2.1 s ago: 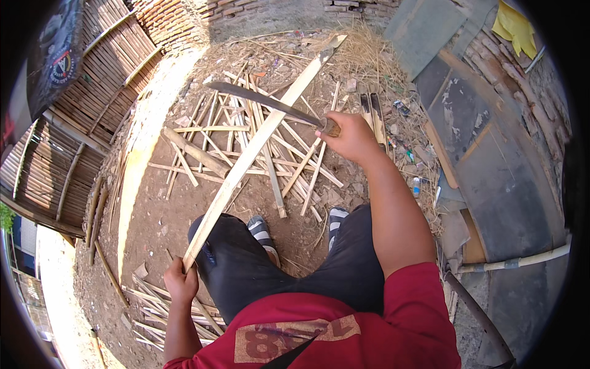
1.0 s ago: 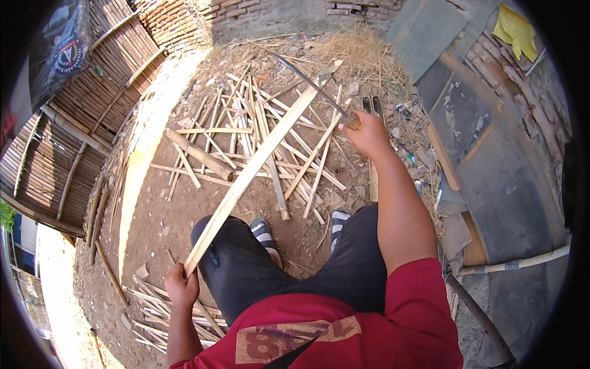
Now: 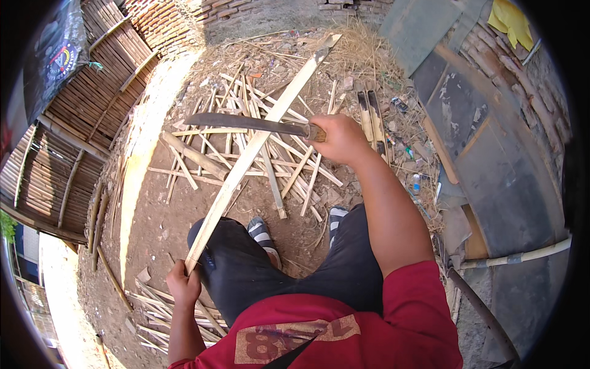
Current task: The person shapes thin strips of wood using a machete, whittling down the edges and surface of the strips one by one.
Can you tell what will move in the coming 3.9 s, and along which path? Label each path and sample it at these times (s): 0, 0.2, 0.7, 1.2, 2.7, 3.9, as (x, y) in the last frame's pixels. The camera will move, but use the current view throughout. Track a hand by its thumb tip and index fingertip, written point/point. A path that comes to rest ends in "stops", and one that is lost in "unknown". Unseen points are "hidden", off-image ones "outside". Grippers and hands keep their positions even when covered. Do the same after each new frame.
machete with wooden handle: (257, 125) (265, 117) (253, 126) (317, 77) (254, 129) (315, 80)
right hand: (311, 142)/(311, 123) (318, 137)/(318, 121) (310, 141)/(307, 124) (336, 119)/(347, 106) (309, 147)/(309, 132) (337, 122)/(348, 109)

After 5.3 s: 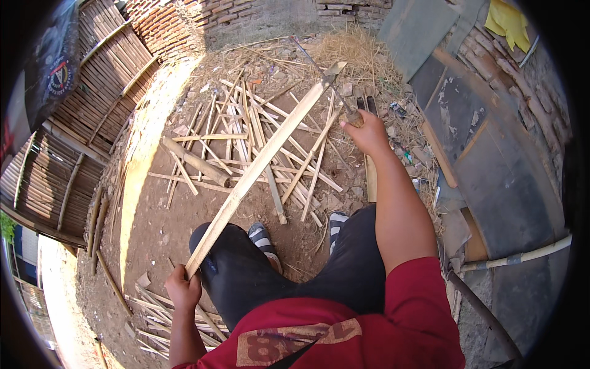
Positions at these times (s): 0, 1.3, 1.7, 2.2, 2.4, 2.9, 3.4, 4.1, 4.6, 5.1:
machete with wooden handle: (328, 81) (322, 84) (254, 141) (309, 84) (266, 124) (295, 99) (306, 90) (285, 104) (311, 87) (277, 108)
long pale bamboo strip: (260, 162) (258, 160) (251, 148) (260, 154) (255, 147) (258, 157) (254, 159) (251, 155) (250, 160) (244, 156)
right hand: (341, 124)/(353, 112) (336, 126)/(345, 112) (309, 151)/(309, 133) (331, 128)/(340, 115) (312, 145)/(317, 127) (327, 135)/(333, 120) (329, 131)/(337, 119) (320, 139)/(326, 125) (331, 128)/(338, 119) (318, 140)/(325, 129)

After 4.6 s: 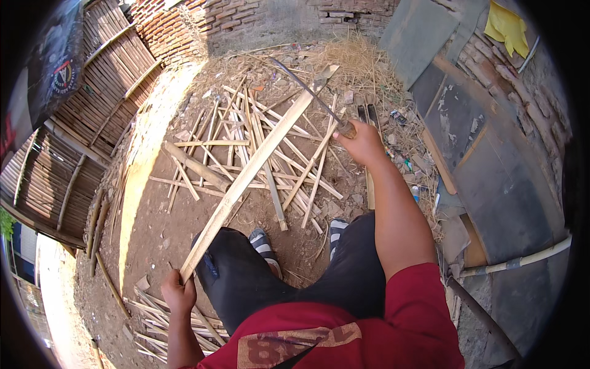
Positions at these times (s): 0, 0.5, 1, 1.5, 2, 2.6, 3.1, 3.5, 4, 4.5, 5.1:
machete with wooden handle: (314, 95) (281, 115) (242, 184) (265, 132) (321, 90) (316, 93) (250, 163) (297, 108) (298, 114) (252, 167) (300, 105)
long pale bamboo strip: (253, 166) (247, 162) (252, 154) (251, 151) (249, 159) (255, 164) (245, 152) (253, 159) (256, 167) (258, 162) (263, 165)
right hand: (334, 135)/(340, 127) (321, 148)/(327, 137) (302, 172)/(297, 157) (311, 154)/(314, 140) (335, 133)/(347, 121) (336, 133)/(347, 120) (310, 164)/(306, 149) (325, 144)/(332, 130) (326, 147)/(333, 131) (305, 170)/(303, 152) (327, 142)/(336, 129)

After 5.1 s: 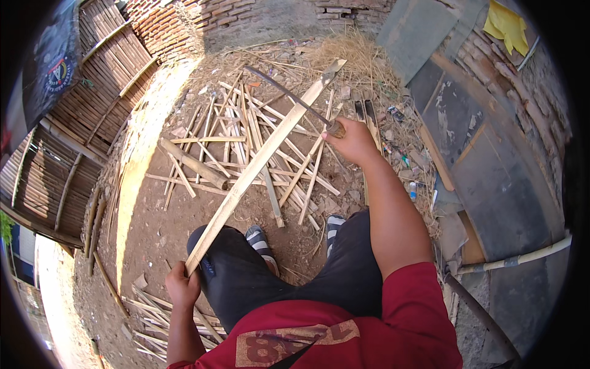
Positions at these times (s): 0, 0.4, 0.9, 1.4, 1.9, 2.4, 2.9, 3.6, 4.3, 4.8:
machete with wooden handle: (297, 100) (257, 147) (288, 106) (306, 97) (260, 145) (309, 91) (286, 113) (263, 138) (257, 150) (290, 105)
right hand: (324, 137)/(333, 124) (307, 159)/(307, 141) (320, 141)/(328, 125) (330, 136)/(340, 122) (309, 156)/(311, 139) (331, 132)/(342, 119) (322, 143)/(331, 125) (313, 153)/(316, 135) (310, 157)/(310, 142) (322, 139)/(330, 124)

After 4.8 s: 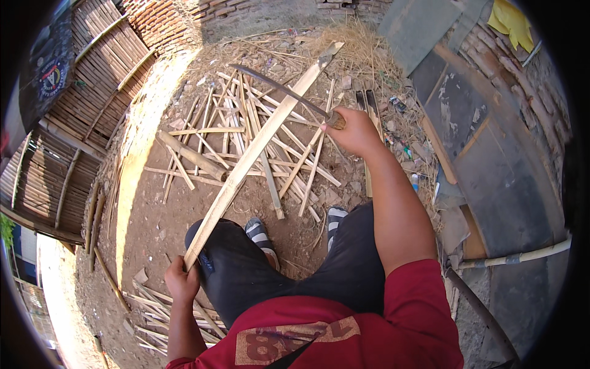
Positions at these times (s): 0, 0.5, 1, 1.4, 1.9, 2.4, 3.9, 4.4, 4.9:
machete with wooden handle: (290, 93) (331, 75) (265, 120) (261, 126) (288, 104) (308, 89) (325, 58) (378, 71) (377, 53)
long pale bamboo strip: (256, 148) (260, 155) (255, 154) (252, 154) (254, 161) (255, 167) (261, 96) (308, 114) (318, 104)
left hand: (192, 261)/(185, 268) (191, 263)/(185, 270) (184, 267)/(178, 274) (183, 265)/(176, 274) (184, 267)/(175, 275) (183, 271)/(173, 280) (187, 217)/(179, 225) (227, 199)/(210, 202) (248, 173)/(242, 180)
right hand: (324, 129)/(332, 113) (340, 117)/(352, 104) (314, 139)/(316, 124) (312, 142)/(316, 129) (327, 134)/(330, 120) (333, 128)/(338, 116) (310, 112)/(314, 111) (338, 95)/(348, 95) (341, 94)/(347, 94)

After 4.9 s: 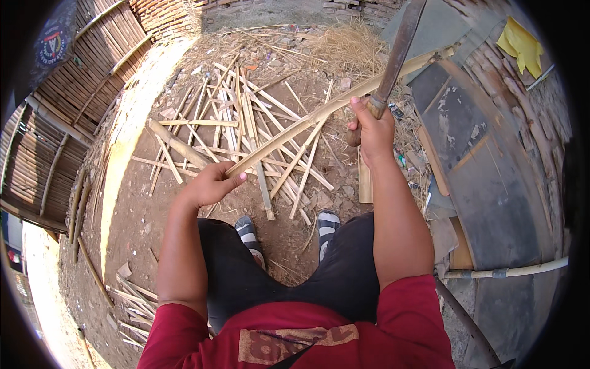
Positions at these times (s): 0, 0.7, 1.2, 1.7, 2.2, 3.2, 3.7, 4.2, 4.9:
machete with wooden handle: (395, 65) (306, 90) (285, 111) (293, 104) (248, 135) (230, 165) (260, 145) (258, 122) (263, 106)
long pale bamboo strip: (327, 109) (304, 100) (303, 106) (302, 101) (253, 123) (238, 177) (234, 170) (237, 181) (236, 173)
left hand: (245, 175)/(239, 181) (228, 164)/(219, 173) (225, 169)/(218, 178) (223, 168)/(215, 183) (173, 232)/(174, 249) (183, 284)/(180, 295) (182, 281)/(179, 291) (179, 278)/(176, 289) (180, 278)/(181, 294)
right hand: (352, 101)/(357, 102) (336, 132)/(344, 120) (331, 135)/(340, 126) (335, 138)/(339, 123) (308, 149)/(312, 138) (289, 171)/(289, 160) (289, 169)/(293, 157) (296, 157)/(298, 148) (306, 144)/(311, 135)

